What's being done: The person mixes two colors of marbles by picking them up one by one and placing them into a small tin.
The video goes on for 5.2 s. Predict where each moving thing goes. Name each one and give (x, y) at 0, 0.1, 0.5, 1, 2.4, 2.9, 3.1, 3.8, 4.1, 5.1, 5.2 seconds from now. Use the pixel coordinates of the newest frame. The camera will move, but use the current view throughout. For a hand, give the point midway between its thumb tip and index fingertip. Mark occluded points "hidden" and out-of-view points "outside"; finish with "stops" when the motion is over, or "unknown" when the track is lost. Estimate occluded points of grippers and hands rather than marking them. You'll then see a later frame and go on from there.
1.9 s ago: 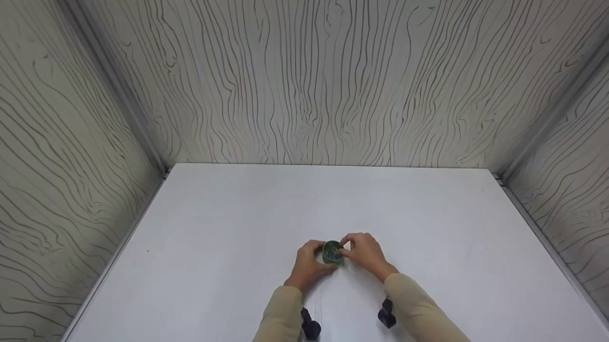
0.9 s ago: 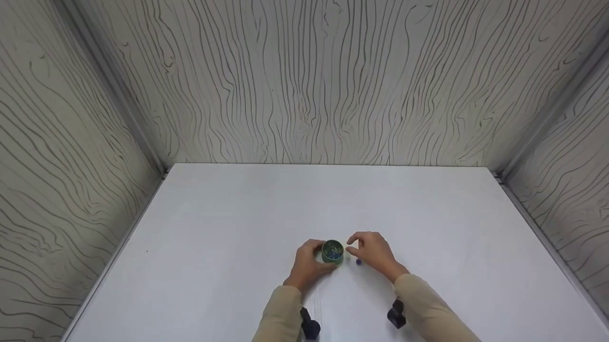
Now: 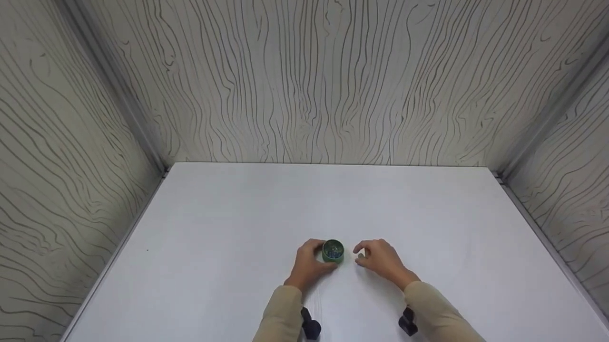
blue glass marble: (359, 262) (359, 262) (359, 262) (359, 262) (358, 261) (357, 260) (356, 260) (351, 255) (346, 253) (339, 250) (338, 249)
right hand: (362, 264) (363, 266) (367, 270) (367, 271) (368, 272) (364, 271) (364, 271) (358, 264) (353, 261) (346, 258) (344, 258)

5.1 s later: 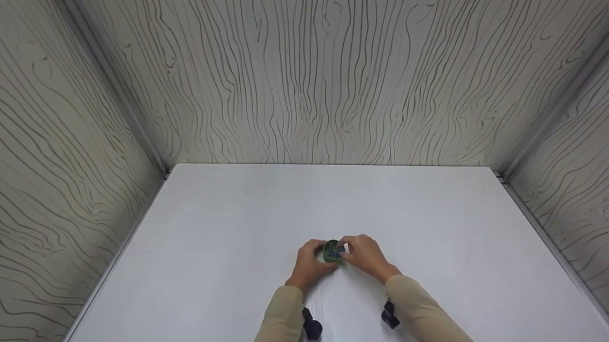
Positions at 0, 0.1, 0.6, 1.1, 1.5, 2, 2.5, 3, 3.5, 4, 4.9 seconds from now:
right hand: (346, 258) (345, 258) (342, 256) (344, 258) (347, 257) (355, 254) (361, 257) (366, 261) stops

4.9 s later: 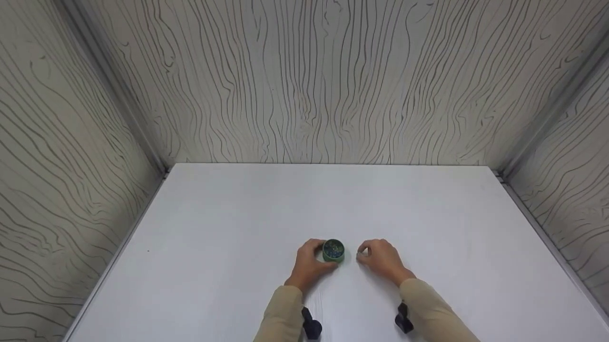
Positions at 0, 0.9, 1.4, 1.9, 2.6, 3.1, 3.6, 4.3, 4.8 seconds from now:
clear greenish glass marble: (360, 255) (351, 251) (349, 250) (344, 249) (339, 246) hidden hidden hidden hidden
right hand: (366, 263) (358, 261) (355, 259) (351, 258) (345, 255) (346, 254) (347, 257) (352, 258) (357, 260)

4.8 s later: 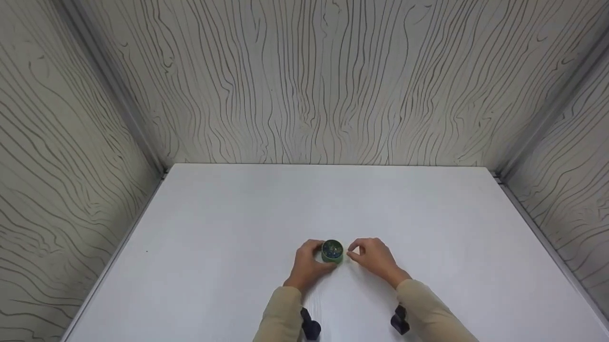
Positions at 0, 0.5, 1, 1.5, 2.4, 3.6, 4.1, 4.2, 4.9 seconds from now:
clear yellowish glass marble: hidden hidden (366, 259) (366, 259) (366, 258) (365, 259) (362, 257) (361, 257) (354, 253)
right hand: (355, 260) (359, 262) (366, 266) (370, 268) (371, 268) (372, 269) (368, 266) (367, 266) (360, 262)

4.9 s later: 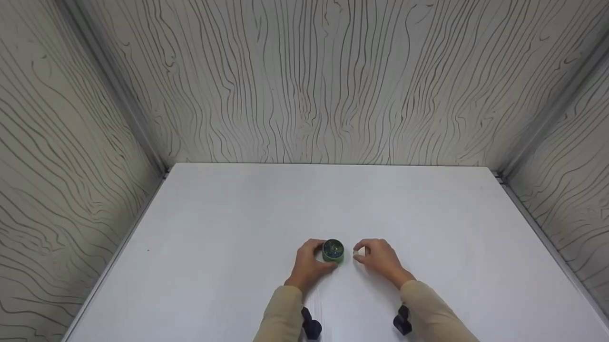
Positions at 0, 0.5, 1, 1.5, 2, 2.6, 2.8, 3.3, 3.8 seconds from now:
clear yellowish glass marble: (355, 253) (351, 251) (345, 250) (343, 250) (339, 250) (335, 250) (334, 250) (333, 249) hidden
right hand: (361, 262) (357, 260) (352, 259) (349, 259) (345, 259) stops

